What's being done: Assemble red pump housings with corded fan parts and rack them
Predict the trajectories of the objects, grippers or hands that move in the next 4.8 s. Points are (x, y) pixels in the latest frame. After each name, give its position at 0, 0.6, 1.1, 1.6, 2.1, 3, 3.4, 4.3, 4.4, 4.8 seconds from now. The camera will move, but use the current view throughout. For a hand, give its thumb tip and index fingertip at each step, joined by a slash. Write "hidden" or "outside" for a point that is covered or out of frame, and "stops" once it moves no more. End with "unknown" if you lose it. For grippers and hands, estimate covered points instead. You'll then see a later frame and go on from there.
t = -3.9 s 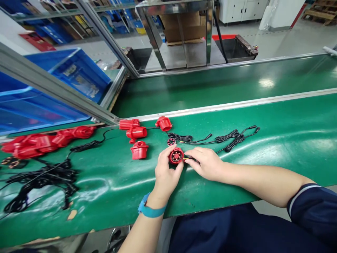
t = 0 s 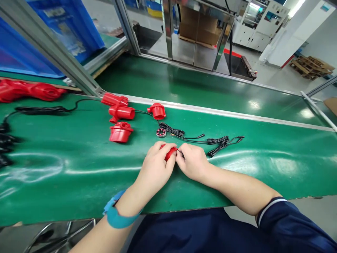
red pump housing with black cord: (170, 153) (167, 159) (167, 157) (165, 158) (162, 165) (165, 168) (160, 169) (166, 167) (171, 166) (176, 171)
left hand: (173, 152)/(176, 146) (170, 155)/(175, 153) (171, 159)/(174, 154) (167, 156)/(171, 151) (167, 166)/(170, 158) (166, 170)/(172, 161) (162, 169)/(171, 159) (169, 168)/(176, 161) (173, 168)/(178, 163) (174, 176)/(179, 168)
right hand: (177, 152)/(179, 155) (174, 157)/(174, 159) (174, 156)/(174, 159) (172, 156)/(173, 159) (170, 166)/(169, 167) (171, 168)/(169, 163) (169, 177)/(165, 171) (177, 174)/(166, 159) (180, 174)/(170, 161) (211, 166)/(210, 159)

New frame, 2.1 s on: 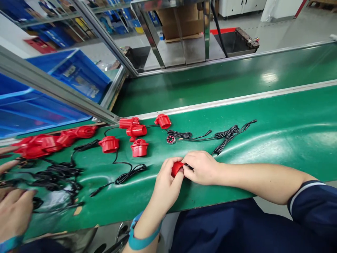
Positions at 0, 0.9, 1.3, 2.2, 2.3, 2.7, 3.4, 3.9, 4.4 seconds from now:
red pump housing with black cord: (177, 169) (179, 171) (176, 172) (185, 165) (190, 162) (194, 166) (213, 135) (215, 131) (218, 134)
left hand: (181, 169)/(184, 161) (180, 173)/(185, 163) (176, 172)/(183, 161) (184, 170)/(189, 162) (188, 169)/(191, 164) (192, 176)/(194, 168) (214, 138)/(215, 129) (215, 136)/(215, 123) (215, 150)/(207, 129)
right hand: (184, 168)/(185, 168) (184, 170)/(181, 166) (183, 178)/(180, 174) (191, 175)/(178, 163) (195, 174)/(182, 164) (226, 160)/(224, 153) (239, 153)/(237, 141) (245, 142)/(243, 137) (229, 150)/(229, 129)

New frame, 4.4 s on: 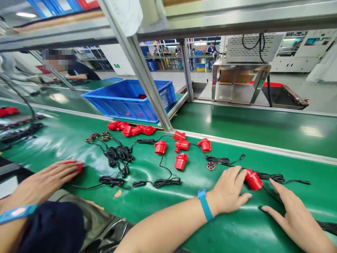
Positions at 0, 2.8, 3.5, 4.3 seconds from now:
red pump housing with black cord: (253, 180) (311, 188) stops
red pump housing: (205, 145) (205, 145) (206, 153) (208, 167)
round fan part with black cord: (211, 166) hidden (210, 175) (216, 166)
left hand: (253, 200)/(249, 173) (216, 158)/(224, 148) (206, 144)/(211, 145) (210, 167)/(213, 158)
right hand: (266, 207)/(271, 182) (212, 172)/(210, 167) (208, 180)/(211, 176) (211, 171)/(216, 162)

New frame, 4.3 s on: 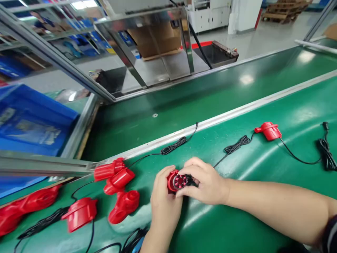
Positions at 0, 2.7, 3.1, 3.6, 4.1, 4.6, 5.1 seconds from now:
red pump housing: (175, 182) (171, 184) (168, 184) (174, 182) (183, 175) (181, 180) (179, 182)
round fan part with black cord: (180, 182) hidden hidden (179, 180) (184, 173) (182, 178) (180, 181)
left hand: (177, 182)/(175, 169) (184, 184)/(181, 166) (182, 190)/(178, 165) (183, 184)/(182, 167) (171, 207)/(166, 159) (188, 182)/(180, 164) (186, 184)/(178, 166)
right hand: (175, 200)/(177, 177) (190, 179)/(181, 172) (184, 184)/(176, 177) (177, 190)/(174, 177) (179, 184)/(181, 175) (183, 182)/(179, 177) (181, 187)/(176, 182)

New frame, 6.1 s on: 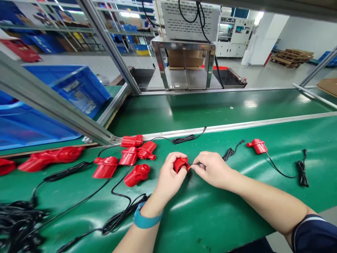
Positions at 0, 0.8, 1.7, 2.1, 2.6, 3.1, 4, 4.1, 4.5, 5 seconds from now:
red pump housing: (181, 165) (184, 169) (184, 167) (186, 168) (185, 168) (183, 166) (183, 167) (185, 167) stops
left hand: (184, 166)/(185, 158) (188, 167)/(193, 165) (186, 163)/(190, 160) (188, 165)/(192, 162) (187, 165)/(191, 163) (185, 163)/(190, 162) (185, 163)/(189, 162) (185, 164)/(189, 163) (186, 165)/(192, 163) (190, 169)/(194, 164)
right hand: (193, 167)/(194, 169) (192, 166)/(193, 171) (191, 164)/(191, 166) (191, 164)/(193, 169) (192, 165)/(192, 170) (189, 163)/(189, 165) (192, 164)/(188, 165) (191, 165)/(187, 164) (192, 165)/(191, 170) (193, 167)/(188, 166)

